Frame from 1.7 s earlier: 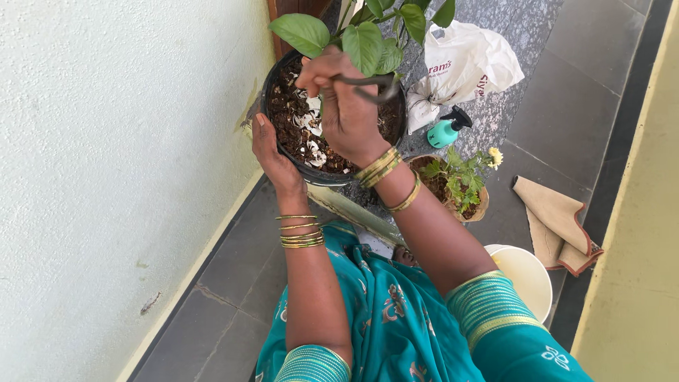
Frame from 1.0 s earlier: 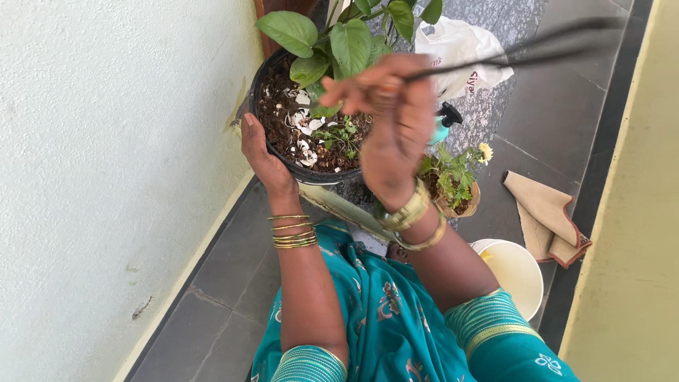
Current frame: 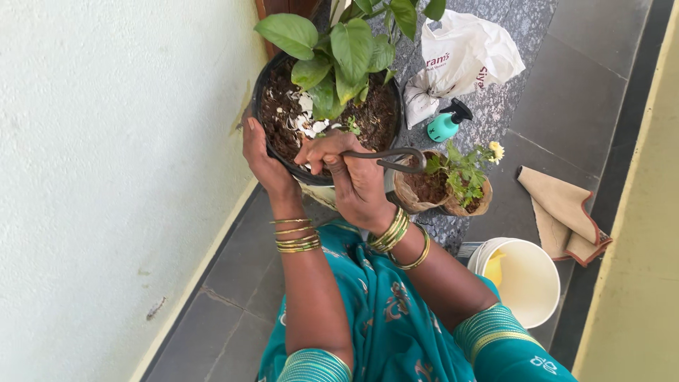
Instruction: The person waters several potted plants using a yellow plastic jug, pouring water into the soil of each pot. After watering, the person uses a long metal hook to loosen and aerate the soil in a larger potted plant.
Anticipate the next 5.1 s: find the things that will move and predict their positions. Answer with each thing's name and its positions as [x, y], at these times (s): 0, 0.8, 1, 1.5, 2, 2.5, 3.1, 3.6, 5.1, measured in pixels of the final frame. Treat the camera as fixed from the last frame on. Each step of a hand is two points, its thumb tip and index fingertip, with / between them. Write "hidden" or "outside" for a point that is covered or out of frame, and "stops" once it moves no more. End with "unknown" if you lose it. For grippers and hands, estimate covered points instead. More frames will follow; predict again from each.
long metal hook with loop handle: [359, 155] [425, 92] [369, 84] [317, 61] [420, 164] [512, 128] [339, 83] [361, 147] [265, 82]
left hand: [248, 119]/[269, 102] [249, 117]/[265, 99] [249, 118]/[264, 98] [263, 113]/[265, 94] [261, 111]/[266, 94] [262, 110]/[266, 96] [255, 110]/[259, 93] [256, 110]/[263, 92] [258, 113]/[260, 98]
right hand: [325, 152]/[315, 157] [391, 108]/[372, 111] [336, 111]/[322, 118] [305, 88]/[296, 80] [379, 161]/[357, 165] [470, 137]/[444, 142] [332, 104]/[322, 113] [346, 161]/[332, 163] [275, 113]/[273, 110]

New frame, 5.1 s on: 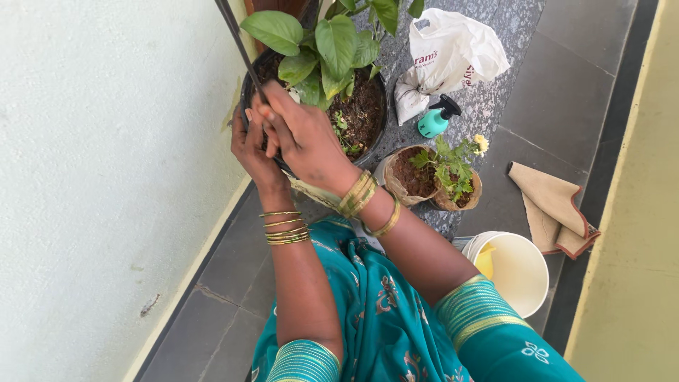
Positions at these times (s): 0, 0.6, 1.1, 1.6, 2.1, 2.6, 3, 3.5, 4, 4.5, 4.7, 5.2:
long metal hook with loop handle: [255, 81] [410, 134] [414, 70] [352, 42] [294, 41] [363, 139] [360, 87] [288, 35] [355, 172] [392, 98] [360, 101] [416, 95]
right hand: [265, 110]/[263, 107] [380, 141]/[367, 147] [380, 79]/[360, 90] [323, 54]/[311, 62] [278, 50]/[278, 61] [329, 146]/[320, 146] [320, 97]/[316, 110] [278, 42]/[278, 50] [323, 164]/[315, 161] [340, 96]/[331, 104] [323, 106]/[324, 116] [367, 88]/[349, 90]

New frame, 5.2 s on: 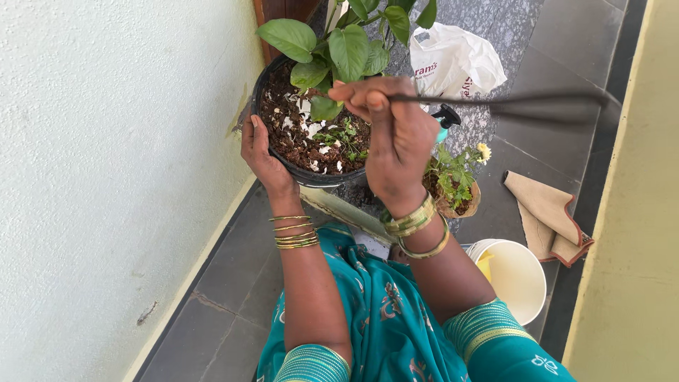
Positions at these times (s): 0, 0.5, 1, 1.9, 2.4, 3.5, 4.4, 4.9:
long metal hook with loop handle: [419, 100] [418, 130] [345, 105] [344, 170] [383, 132] [407, 153] [501, 189] [454, 191]
right hand: [375, 93]/[357, 95] [370, 117]/[355, 117] [317, 98]/[310, 102] [311, 147]/[304, 148] [347, 118]/[334, 120] [356, 147]/[342, 153] [483, 184]/[465, 175] [426, 185]/[405, 182]

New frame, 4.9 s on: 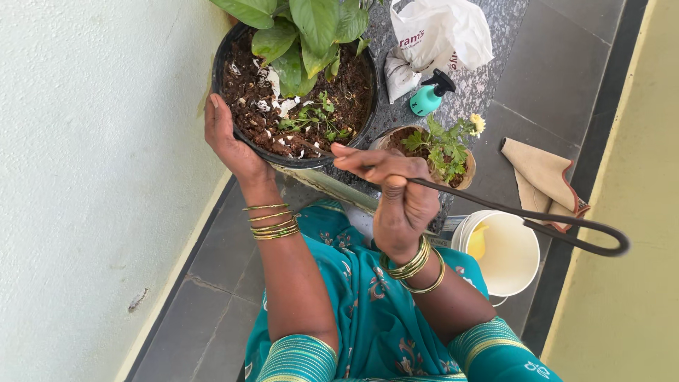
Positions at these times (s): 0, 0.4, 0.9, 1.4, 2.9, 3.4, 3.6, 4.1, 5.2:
long metal hook with loop handle: [435, 186] [472, 181] [454, 187] [443, 203] [459, 201] [413, 160] [451, 158] [452, 182] [456, 116]
right hand: [401, 181]/[380, 175] [440, 180]/[416, 168] [420, 180]/[405, 167] [409, 192]/[392, 176] [432, 199]/[411, 177] [369, 154]/[354, 144] [423, 162]/[395, 142] [422, 184]/[391, 172] [424, 123]/[400, 128]

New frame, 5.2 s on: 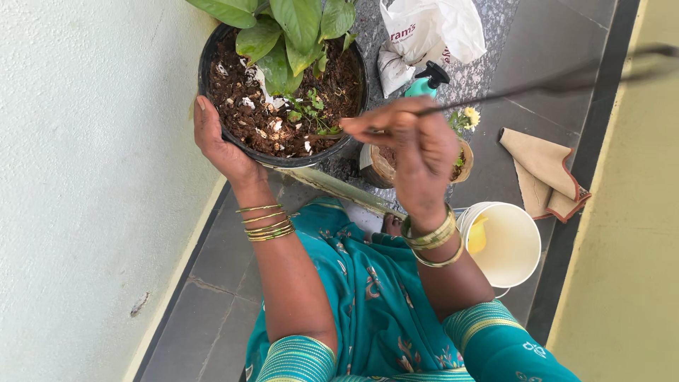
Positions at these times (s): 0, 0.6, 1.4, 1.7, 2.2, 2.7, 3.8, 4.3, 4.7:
long metal hook with loop handle: [446, 107] [489, 132] [446, 68] [421, 76] [505, 87] outside [504, 73] outside [365, 19]
left hand: [198, 98]/[217, 81] [199, 102]/[219, 86] [200, 103]/[220, 85] [205, 103]/[213, 86] [210, 102]/[216, 85] [204, 100]/[211, 81] [203, 105]/[211, 85] [202, 102]/[205, 82] [214, 110]/[202, 91]
right hand: [412, 115]/[389, 121] [449, 134]/[422, 135] [412, 83]/[395, 94] [394, 87]/[380, 93] [476, 81]/[448, 75] outside/[348, 10] [465, 77]/[441, 77] outside/[361, 1] [359, 30]/[352, 37]

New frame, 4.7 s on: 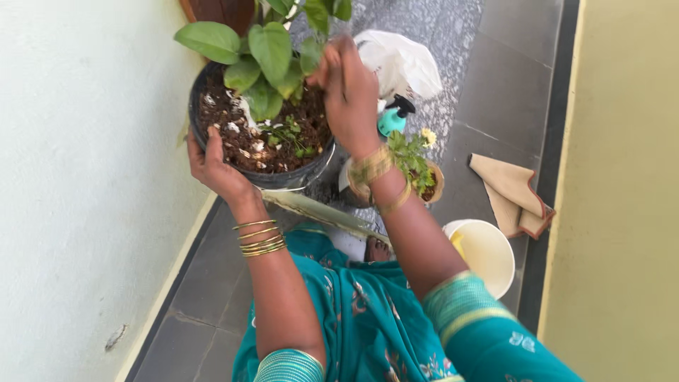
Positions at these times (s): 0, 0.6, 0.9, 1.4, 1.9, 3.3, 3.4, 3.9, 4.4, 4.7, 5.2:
long metal hook with loop handle: [339, 45] [416, 179] [411, 89] [348, 19] [367, 161] [375, 99] [380, 143] [437, 96] [341, 25] [364, 14] [360, 199]
right hand: [335, 52]/[330, 60] [391, 157]/[375, 148] [379, 81]/[361, 86] [342, 22]/[332, 38] [344, 136]/[337, 142] [365, 97]/[353, 107] [369, 132]/[356, 139] [402, 92]/[382, 102] [327, 48]/[317, 58] [354, 25]/[335, 43] [333, 172]/[333, 175]

